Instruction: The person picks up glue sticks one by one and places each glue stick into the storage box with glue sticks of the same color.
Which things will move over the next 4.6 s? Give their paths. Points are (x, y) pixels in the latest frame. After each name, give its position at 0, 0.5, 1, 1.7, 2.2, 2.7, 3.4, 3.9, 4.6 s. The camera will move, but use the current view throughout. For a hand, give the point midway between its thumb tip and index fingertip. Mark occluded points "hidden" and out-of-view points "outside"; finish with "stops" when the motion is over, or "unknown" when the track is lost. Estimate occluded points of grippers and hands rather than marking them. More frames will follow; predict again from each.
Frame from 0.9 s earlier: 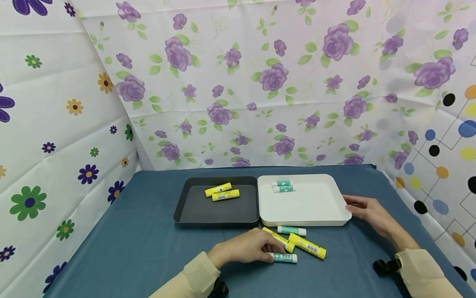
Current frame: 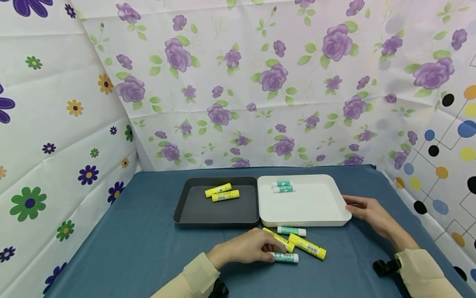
green and white glue stick: (283, 257) (284, 255) (284, 253) (286, 240) (288, 223) (290, 205) (293, 190) (295, 183) (297, 185)
left hand: (277, 253) (277, 251) (277, 249) (279, 238) (282, 221) (283, 204) (286, 189) (289, 184) (289, 185)

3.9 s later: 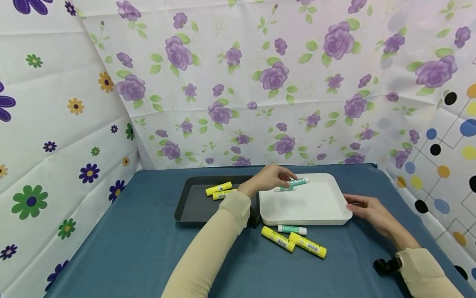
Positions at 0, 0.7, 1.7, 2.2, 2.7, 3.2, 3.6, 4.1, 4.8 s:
green and white glue stick: (296, 182) (298, 184) (289, 190) stops
left hand: (290, 182) (290, 184) (283, 190) (282, 189) (283, 185) (281, 185) (281, 192) (278, 205) (275, 220)

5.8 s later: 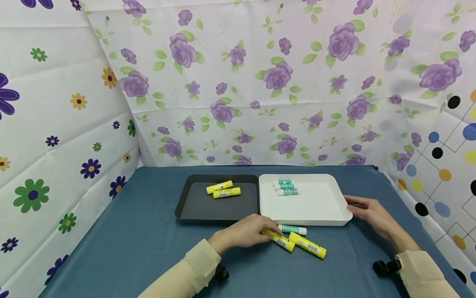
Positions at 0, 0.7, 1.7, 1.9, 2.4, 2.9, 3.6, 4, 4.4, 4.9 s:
yellow glue stick: (278, 238) (277, 245) (276, 235) (273, 229) (266, 216) (255, 205) (239, 194) (233, 191) (230, 193) (229, 196)
left hand: (274, 234) (274, 242) (273, 234) (271, 228) (264, 215) (254, 204) (238, 193) (232, 190) (229, 191) (228, 193)

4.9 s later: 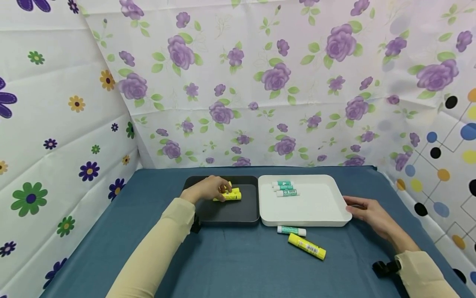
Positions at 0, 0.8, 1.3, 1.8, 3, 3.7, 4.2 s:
left hand: (227, 195) (227, 197) (229, 194) (244, 192) (282, 222) (298, 237) (299, 244)

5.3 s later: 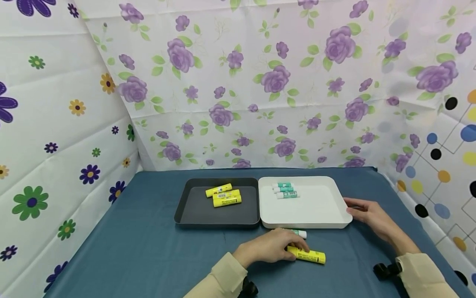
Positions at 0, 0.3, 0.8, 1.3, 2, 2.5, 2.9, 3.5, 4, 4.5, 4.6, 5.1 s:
yellow glue stick: (306, 255) (306, 255) (306, 254) (306, 246) (297, 230) (292, 212) (292, 203) (285, 195) (271, 188) (253, 187) (251, 187) (236, 192)
left hand: (299, 253) (300, 252) (299, 251) (299, 243) (290, 227) (285, 211) (286, 201) (279, 193) (265, 187) (249, 187) (246, 187) (232, 190)

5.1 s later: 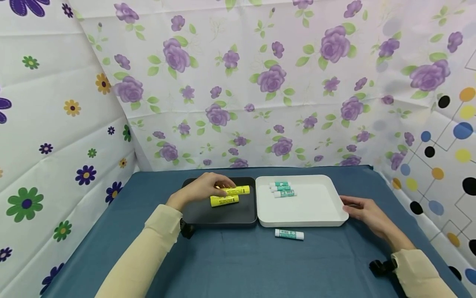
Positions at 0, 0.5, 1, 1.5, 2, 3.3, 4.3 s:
yellow glue stick: (234, 191) (225, 198) (224, 203) (224, 205) stops
left hand: (229, 190) (221, 194) (220, 200) (219, 204) (221, 206) (238, 195) (279, 221)

